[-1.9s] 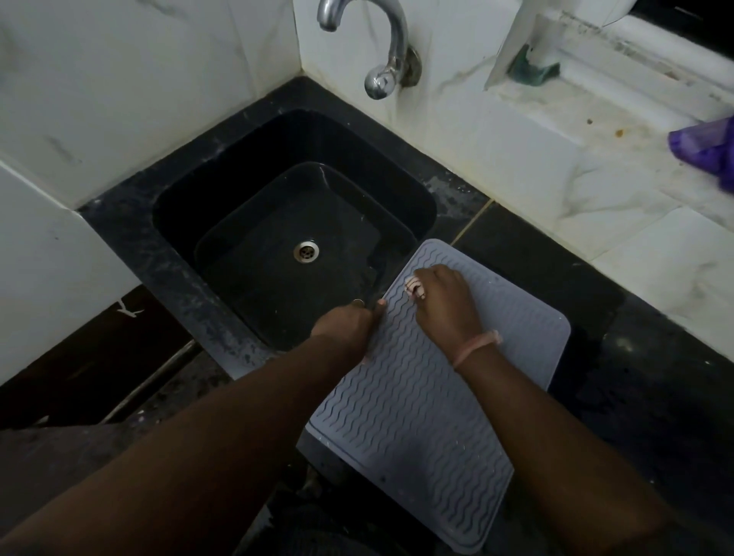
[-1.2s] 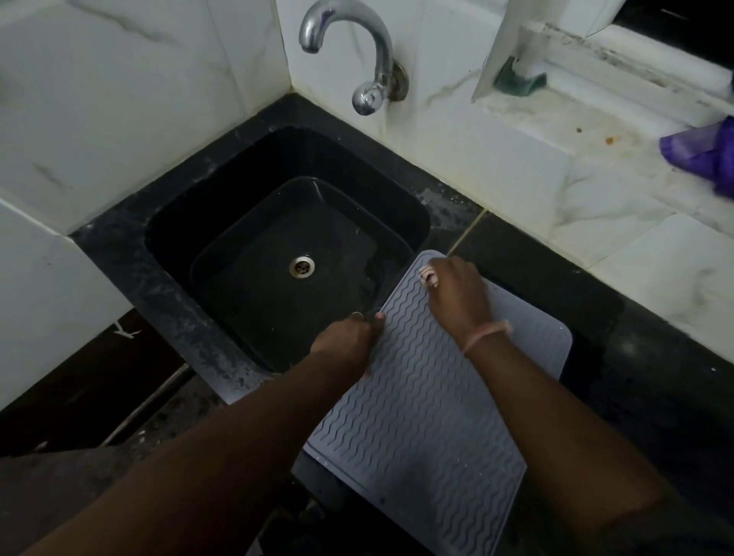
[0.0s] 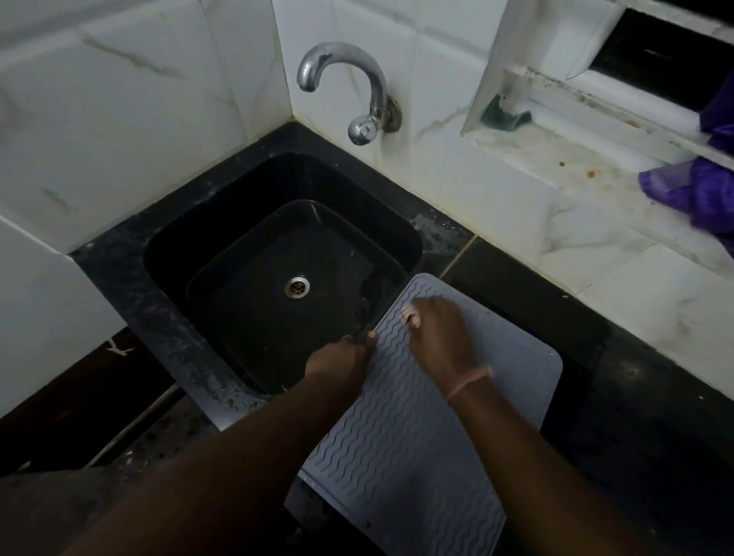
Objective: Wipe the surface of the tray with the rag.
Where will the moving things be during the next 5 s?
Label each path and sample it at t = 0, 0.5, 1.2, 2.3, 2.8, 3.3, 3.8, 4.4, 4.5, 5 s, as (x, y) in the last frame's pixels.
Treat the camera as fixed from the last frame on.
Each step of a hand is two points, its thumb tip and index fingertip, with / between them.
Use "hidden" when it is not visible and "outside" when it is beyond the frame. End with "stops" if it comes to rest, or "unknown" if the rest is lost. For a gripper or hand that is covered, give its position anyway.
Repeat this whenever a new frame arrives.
small striped rag: (412, 318) (443, 283) (409, 340) (417, 333) (365, 424) (405, 353) (353, 444) (373, 415) (359, 442) (371, 403)
left hand: (360, 382)/(375, 327) (358, 377)/(375, 328) (354, 375)/(374, 326) (353, 371)/(376, 325) (355, 371)/(373, 327) (353, 380)/(375, 328) (354, 376)/(374, 330) (351, 393)/(363, 374) (349, 395)/(363, 372) (352, 394)/(360, 378)
right hand: (412, 328)/(415, 304) (443, 294)/(445, 283) (405, 348)/(405, 336) (416, 339)/(418, 330) (369, 435)/(362, 419) (405, 367)/(405, 356) (354, 461)/(351, 449) (375, 430)/(373, 418) (361, 454)/(360, 442) (370, 414)/(372, 412)

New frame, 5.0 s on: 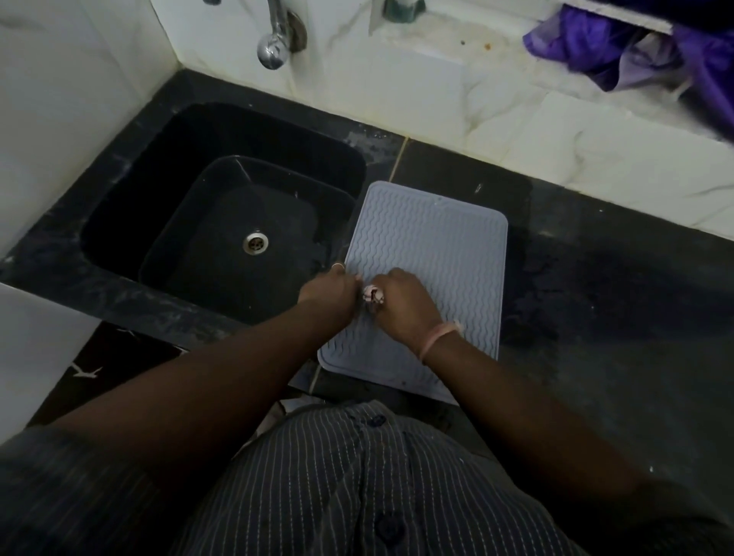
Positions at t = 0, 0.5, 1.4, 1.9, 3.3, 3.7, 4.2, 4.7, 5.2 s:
small striped rag: (373, 296) (371, 323) (374, 369) (391, 294) (387, 327) (393, 289) (392, 304) (387, 329) (397, 292)
left hand: (353, 297)/(354, 284) (353, 294)/(353, 286) (354, 336)/(357, 274) (357, 352)/(357, 275) (355, 349)/(355, 274) (354, 349)/(356, 275) (355, 348)/(355, 274) (365, 293)/(361, 277) (371, 285)/(374, 258)
right hand: (376, 305)/(376, 303) (371, 333)/(368, 334) (367, 372)/(360, 357) (394, 304)/(386, 295) (393, 335)/(385, 319) (396, 299)/(394, 281) (398, 314)/(392, 298) (388, 336)/(383, 327) (404, 302)/(396, 283)

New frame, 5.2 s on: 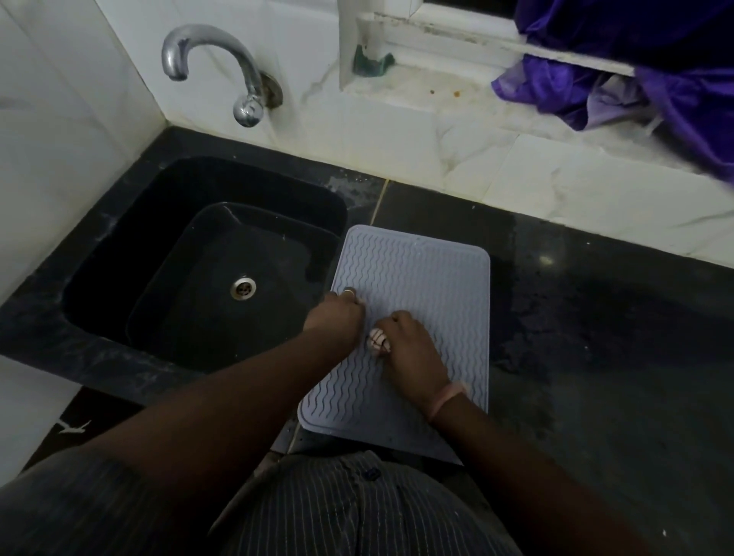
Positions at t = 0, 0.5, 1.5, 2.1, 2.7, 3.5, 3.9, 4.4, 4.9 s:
small striped rag: (378, 340) (376, 339) (385, 309) (394, 267) (392, 300) (393, 229) (391, 285) (401, 241) (399, 268)
left hand: (352, 333)/(356, 304) (357, 308)/(353, 291) (363, 293)/(368, 249) (354, 308)/(378, 253) (356, 302)/(376, 249) stops
right hand: (386, 351)/(377, 332) (379, 341)/(373, 326) (388, 316)/(385, 297) (398, 272)/(395, 259) (394, 305)/(394, 285) (397, 241)/(402, 227) (390, 289)/(395, 279) (403, 247)/(407, 232) (400, 271)/(406, 260)

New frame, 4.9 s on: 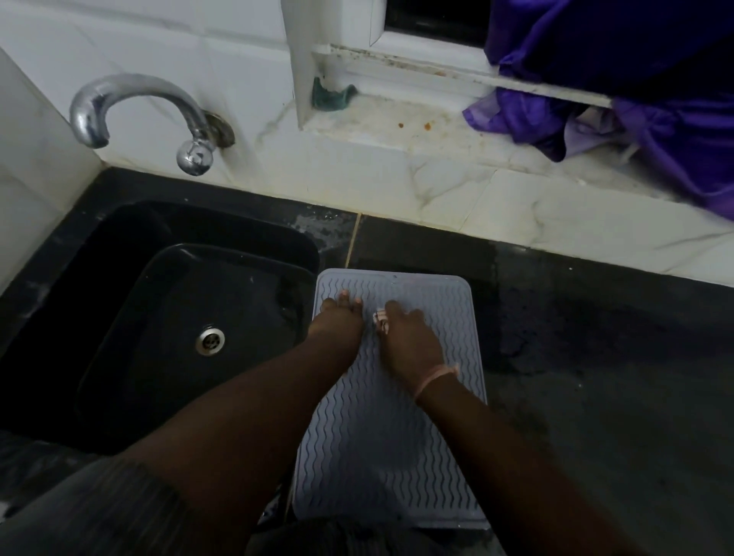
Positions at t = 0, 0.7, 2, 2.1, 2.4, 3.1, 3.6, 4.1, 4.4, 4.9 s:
small striped rag: (381, 320) (394, 366) (388, 367) (387, 389) (385, 472) (387, 412) (383, 432) (370, 486) (378, 493) (428, 405)
left hand: (339, 359)/(355, 294) (355, 375)/(366, 349) (352, 408)/(363, 357) (348, 412)/(362, 358) (345, 413)/(363, 359) (347, 454)/(361, 384) (345, 456)/(361, 385) (341, 455)/(362, 383) (363, 477)/(364, 384) (349, 478)/(363, 385)
right hand: (382, 324)/(388, 309) (391, 372)/(399, 351) (387, 375)/(395, 354) (389, 394)/(394, 373) (382, 501)/(386, 464) (385, 420)/(390, 397) (378, 444)/(385, 426) (369, 499)/(374, 478) (373, 501)/(377, 496) (428, 417)/(434, 392)

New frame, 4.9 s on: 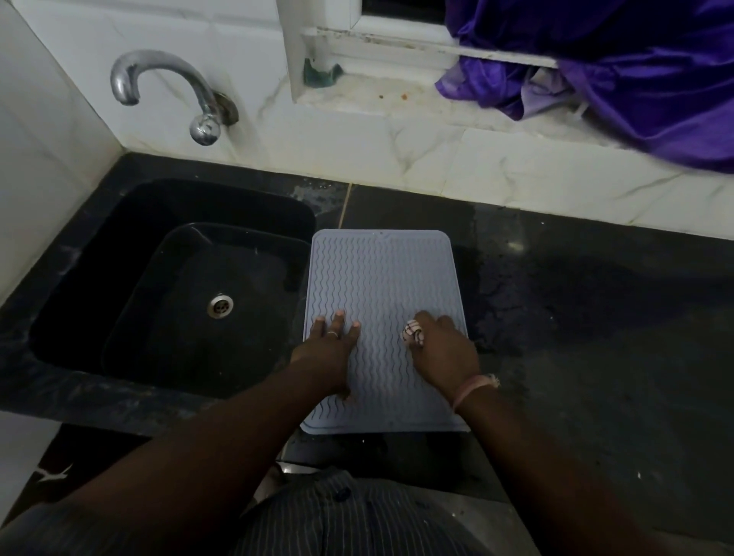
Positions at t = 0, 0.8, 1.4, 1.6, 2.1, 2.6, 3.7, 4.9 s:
small striped rag: (413, 332) (435, 305) (427, 350) (436, 404) (437, 331) (447, 409) (454, 338) (437, 410)
left hand: (345, 396)/(356, 320) (365, 393)/(376, 321) (400, 381)/(404, 304) (400, 380)/(404, 304) (400, 382)/(404, 305) (401, 385)/(401, 307) (396, 382)/(424, 323) (397, 380)/(387, 317)
right hand: (413, 341)/(418, 323) (443, 320)/(437, 297) (436, 359)/(431, 336) (439, 416)/(435, 383) (440, 346)/(441, 327) (446, 414)/(452, 413) (456, 351)/(458, 333) (446, 425)/(434, 393)

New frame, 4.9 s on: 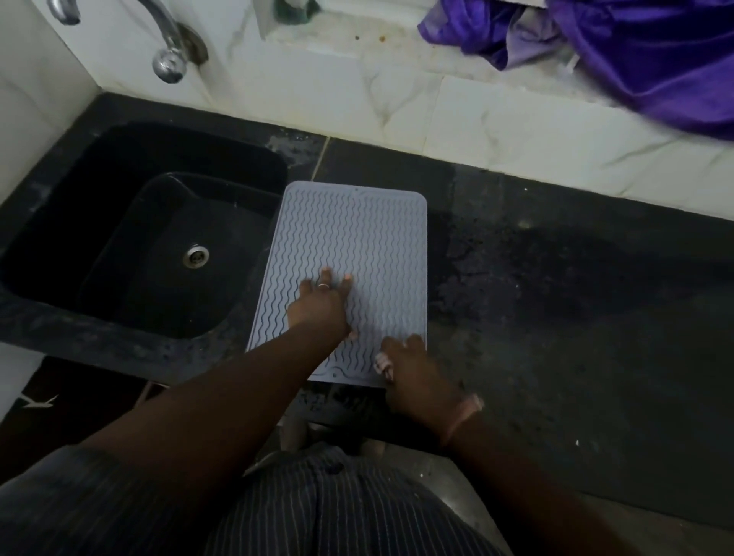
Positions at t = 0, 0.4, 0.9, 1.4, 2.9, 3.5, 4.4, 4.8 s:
small striped rag: (383, 365) (366, 351) (380, 282) (374, 354) (384, 268) (388, 270) (372, 274) (376, 220)
left hand: (349, 334)/(346, 272) (340, 361)/(294, 294) (339, 362)/(289, 298) (359, 360)/(288, 299) (362, 352)/(316, 281) (361, 353)/(316, 281) (371, 314)/(318, 246) (373, 313)/(320, 246)
right hand: (390, 379)/(383, 349) (367, 363)/(356, 344) (393, 289)/(375, 278) (375, 369)/(360, 353) (393, 276)/(376, 258) (393, 275)/(377, 259) (379, 281)/(358, 263) (382, 230)/(367, 205)

